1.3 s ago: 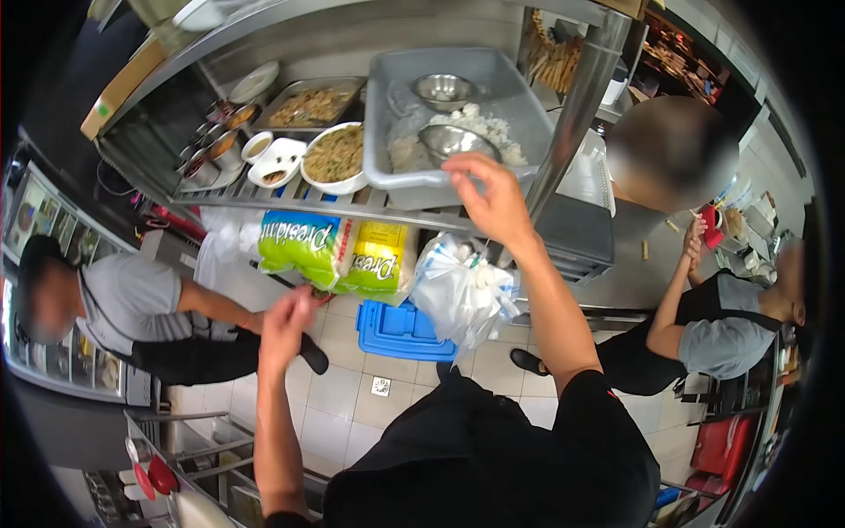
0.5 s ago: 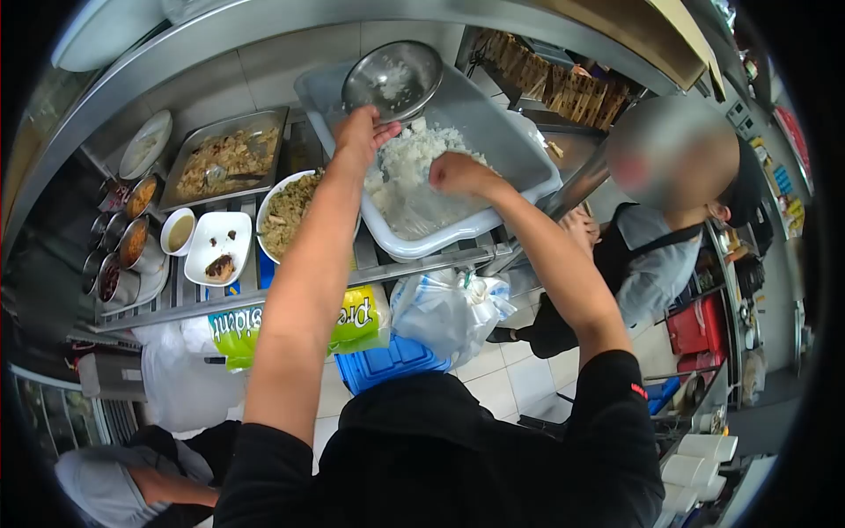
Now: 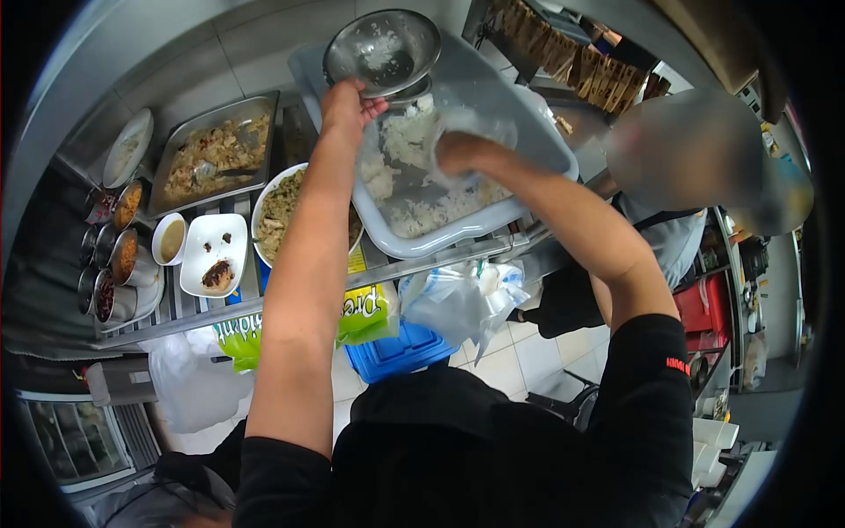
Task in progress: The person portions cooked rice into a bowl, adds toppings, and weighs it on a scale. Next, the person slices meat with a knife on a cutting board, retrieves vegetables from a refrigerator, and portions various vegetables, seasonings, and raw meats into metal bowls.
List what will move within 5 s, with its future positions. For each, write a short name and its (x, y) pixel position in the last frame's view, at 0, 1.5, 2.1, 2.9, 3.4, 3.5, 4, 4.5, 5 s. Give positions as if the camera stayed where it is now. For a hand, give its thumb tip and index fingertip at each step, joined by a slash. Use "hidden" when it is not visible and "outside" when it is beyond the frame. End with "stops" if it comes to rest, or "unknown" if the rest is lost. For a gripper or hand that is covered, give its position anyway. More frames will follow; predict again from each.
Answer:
large steel bowl: (383, 53) (370, 77) (361, 61) (349, 66) (344, 50) (346, 56) (353, 41) (367, 49) (382, 75)
clear plastic bag: (469, 143) (448, 105) (466, 71) (424, 67) (459, 112) (447, 111) (461, 115) (423, 184) (480, 85)
cooked white rice: (420, 178) (420, 178) (420, 178) (420, 178) (420, 178) (420, 178) (420, 178) (399, 188) (441, 186)
left hand: (359, 84)/(365, 83) (345, 75)/(354, 75) (345, 74)/(353, 75) (333, 74)/(345, 71) (332, 75)/(343, 71) (334, 73)/(344, 68) (340, 74)/(338, 72) (347, 77)/(341, 77) (365, 79)/(349, 68)
right hand: (445, 169)/(443, 155) (419, 76)/(433, 87) (464, 54)/(469, 54) (380, 40)/(382, 31) (419, 115)/(433, 118) (396, 122)/(408, 123) (447, 150)/(460, 143) (427, 223)/(426, 182) (451, 87)/(461, 71)

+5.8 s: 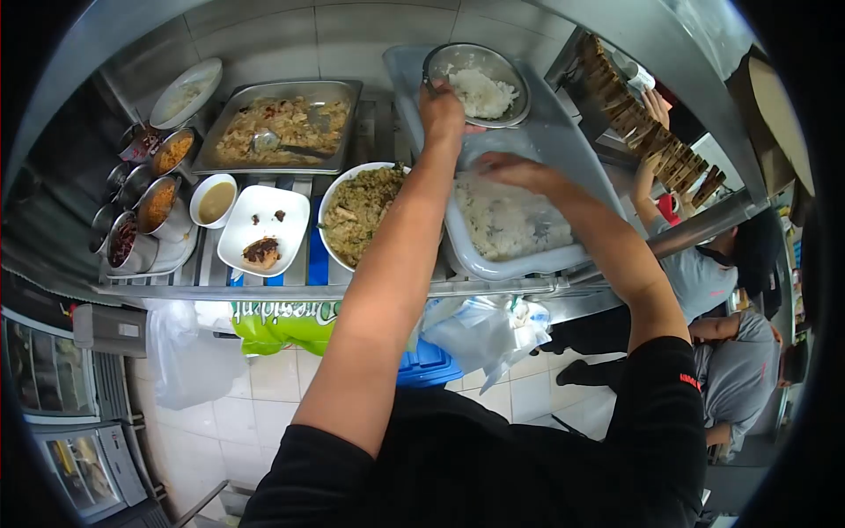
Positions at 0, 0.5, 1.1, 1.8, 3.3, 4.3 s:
large steel bowl: (477, 86) (473, 82) (484, 85) (502, 94) (480, 96) (510, 136)
clear plastic bag: (499, 191) (540, 161) (588, 144) (587, 152) (507, 235) (562, 112)
cooked white rice: (508, 222) (508, 222) (508, 222) (508, 222) (480, 233) (523, 134)
left hand: (440, 76)/(440, 79) (436, 77)/(434, 80) (449, 74)/(443, 79) (465, 78)/(461, 79) (453, 86)/(454, 87) (483, 99)/(480, 109)
right hand: (481, 183)/(478, 165) (521, 170)/(519, 148) (585, 109)/(581, 116) (597, 124)/(585, 126) (509, 258)/(476, 233) (550, 79)/(553, 54)

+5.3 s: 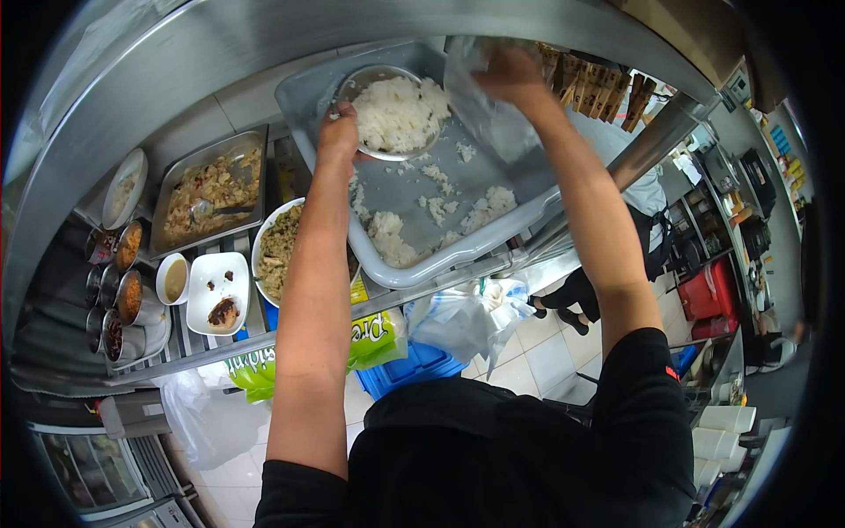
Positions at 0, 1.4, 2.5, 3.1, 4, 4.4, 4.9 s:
large steel bowl: (389, 114) (369, 98) (407, 120) (393, 113) (351, 91) stops
clear plastic bag: (491, 99) (459, 93) (430, 73) (417, 96) (449, 147) (387, 172) (445, 197)
cooked white rice: (399, 114) (378, 101) (411, 123) (394, 117) (354, 91) (358, 88) (360, 86)
left hand: (348, 100)/(348, 109) (334, 95)/(340, 98) (364, 96)/(372, 107) (355, 96)/(363, 103) (305, 98)/(314, 97) stops
right hand: (473, 71)/(479, 50) (442, 87)/(430, 78) (440, 3)/outside (382, 98)/(385, 62) (434, 166)/(428, 155) (370, 167)/(369, 163) (418, 198)/(436, 189)

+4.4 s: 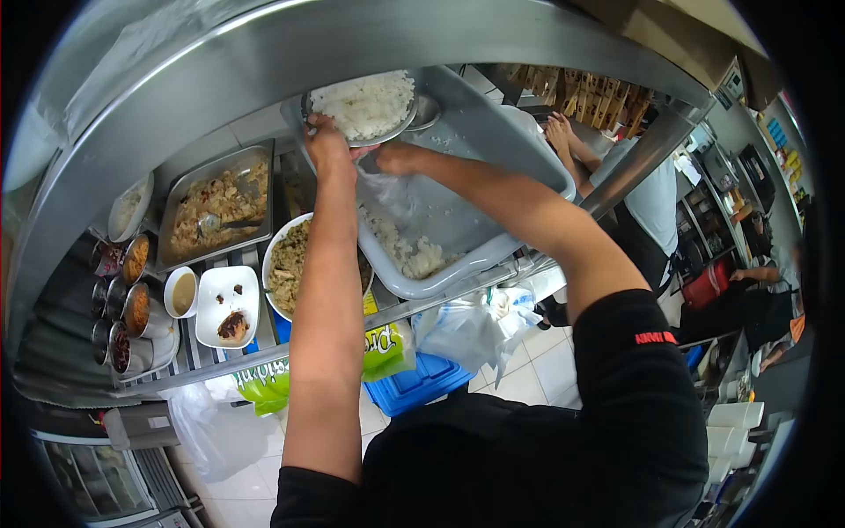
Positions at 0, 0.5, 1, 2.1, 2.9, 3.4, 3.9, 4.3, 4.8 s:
large steel bowl: (360, 103) (361, 104) (359, 101) (380, 117) (393, 115) (384, 113) (323, 169) (454, 300) (584, 356)
clear plastic bag: (393, 185) (452, 205) (431, 238) (411, 104) (476, 84) (412, 99) (450, 202) (372, 167) (372, 167)
cooked white rice: (364, 103) (366, 101) (362, 98) (382, 115) (399, 114) (386, 113) (326, 167) (455, 299) (584, 356)
left hand: (315, 114)/(326, 113) (319, 110)/(326, 111) (312, 111)/(320, 112) (344, 112)/(357, 109) (348, 107)/(354, 107) (347, 106)/(359, 106) (248, 199)/(265, 180) (385, 330)/(392, 298) (550, 346)/(553, 328)
right hand: (377, 181)/(375, 177) (426, 210)/(442, 201) (410, 278)/(389, 266) (386, 120)/(384, 77) (549, 37)/(520, 26) (407, 100)/(410, 69) (469, 205)/(472, 185) (542, 291)/(551, 251) (619, 347)/(621, 326)

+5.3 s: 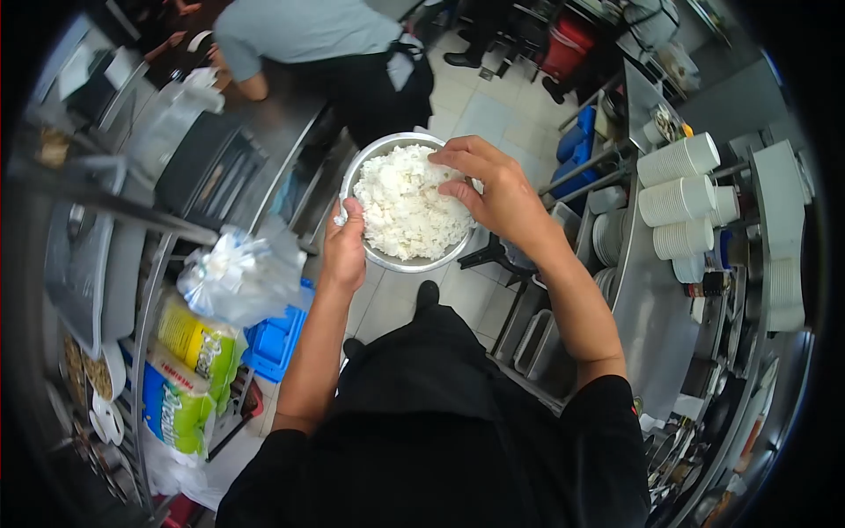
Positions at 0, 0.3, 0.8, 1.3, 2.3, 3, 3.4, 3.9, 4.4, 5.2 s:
large steel bowl: (409, 202) (532, 147) (560, 83) (547, 59) (520, 7) outside outside outside outside outside
cooked white rice: (409, 202) (528, 146) (558, 82) (546, 59) (520, 7) outside outside outside outside outside
left hand: (349, 198)/(367, 185) (501, 131)/(503, 128) (532, 64)/(538, 71) (525, 45)/(529, 52) outside/(506, 4) outside outside outside outside outside
right hand: (447, 191)/(442, 159) (549, 154)/(544, 134) (579, 89)/(576, 76) (566, 29)/(565, 25) outside outside outside outside outside outside

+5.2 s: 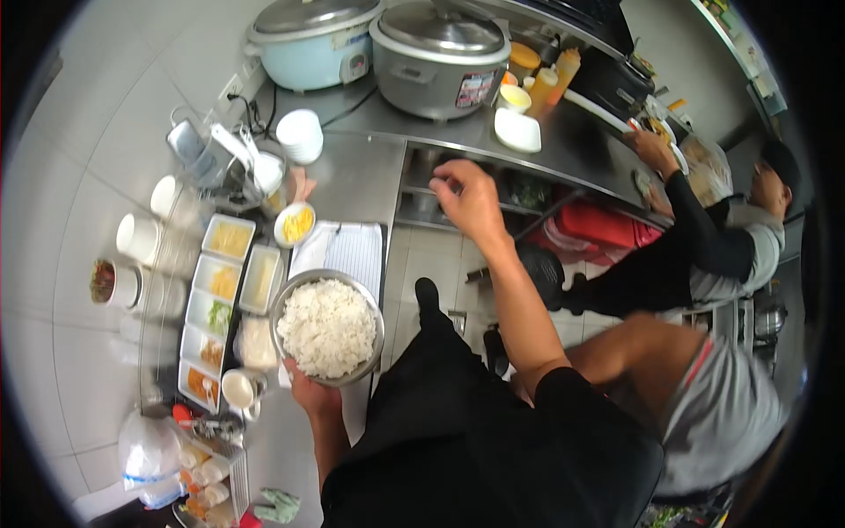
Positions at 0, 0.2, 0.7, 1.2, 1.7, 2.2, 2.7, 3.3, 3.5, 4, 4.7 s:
large steel bowl: (326, 327) (324, 265) (334, 218) (279, 229) (287, 181) (300, 177) (288, 193) (293, 162) (290, 168) (290, 164) (286, 260)
cooked white rice: (326, 327) (323, 265) (334, 218) (279, 229) (287, 181) (300, 177) (288, 193) (293, 162) (290, 168) (290, 164) (286, 260)
steel cooker lid with dark handle: (441, 26) (441, 26) (441, 26) (441, 26) (441, 26) (441, 26) (441, 26) (441, 26) (441, 26) outside (330, 3)
left hand: (291, 361)/(294, 338) (291, 297)/(297, 275) (314, 251)/(313, 236) (266, 255)/(263, 252) (266, 213)/(270, 200) (275, 207)/(279, 192) (272, 221)/(269, 215) (270, 187)/(271, 178) (271, 186)/(268, 183) (265, 187)/(268, 176) (290, 290)/(278, 286)
right hand: (439, 184)/(443, 173) (458, 35)/(460, 30) outside outside outside outside outside outside outside outside outside

